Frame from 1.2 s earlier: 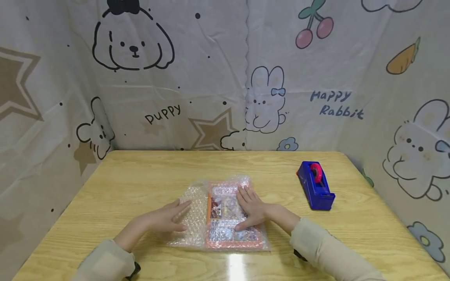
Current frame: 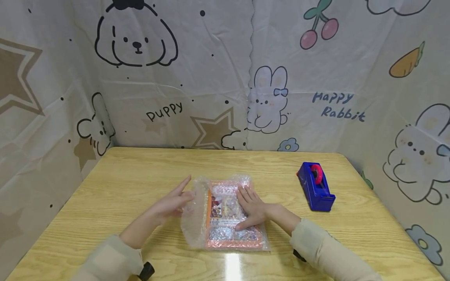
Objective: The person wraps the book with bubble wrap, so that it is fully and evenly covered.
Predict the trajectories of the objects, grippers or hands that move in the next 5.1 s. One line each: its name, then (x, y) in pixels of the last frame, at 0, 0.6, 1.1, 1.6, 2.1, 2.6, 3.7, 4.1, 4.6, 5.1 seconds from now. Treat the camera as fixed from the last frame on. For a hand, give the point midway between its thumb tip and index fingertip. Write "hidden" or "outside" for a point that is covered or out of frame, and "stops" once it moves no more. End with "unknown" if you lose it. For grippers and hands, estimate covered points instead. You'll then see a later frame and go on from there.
bubble wrap sheet: (225, 214) (232, 214) stops
left hand: (192, 184) (223, 210) (233, 220) (232, 222) (234, 220) stops

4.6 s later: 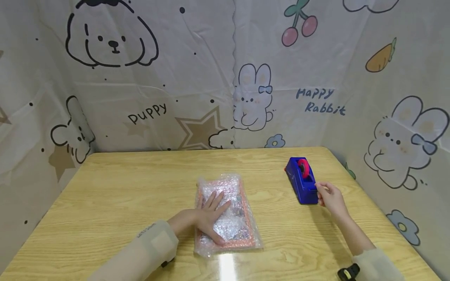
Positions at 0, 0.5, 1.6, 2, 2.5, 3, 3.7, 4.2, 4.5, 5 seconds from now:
piece of clear tape: hidden hidden hidden hidden hidden hidden (304, 191) (279, 198) (247, 203) (235, 211)
right hand: (311, 183) (315, 185) (299, 192) (298, 198) (304, 196) (299, 189) (299, 191) (277, 196) (250, 202) (237, 210)

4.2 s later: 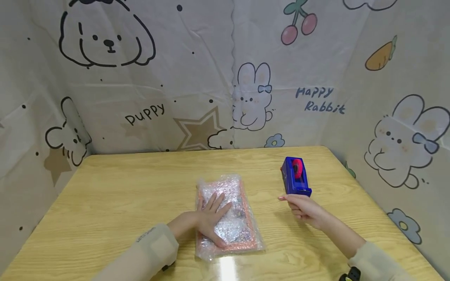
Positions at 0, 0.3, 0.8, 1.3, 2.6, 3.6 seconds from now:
piece of clear tape: (280, 198) (248, 205) (236, 212) stops
left hand: (229, 220) (228, 220) (228, 220) (228, 219) (232, 229) (231, 231)
right hand: (278, 196) (251, 203) (238, 211) (237, 209) (239, 205) (235, 218)

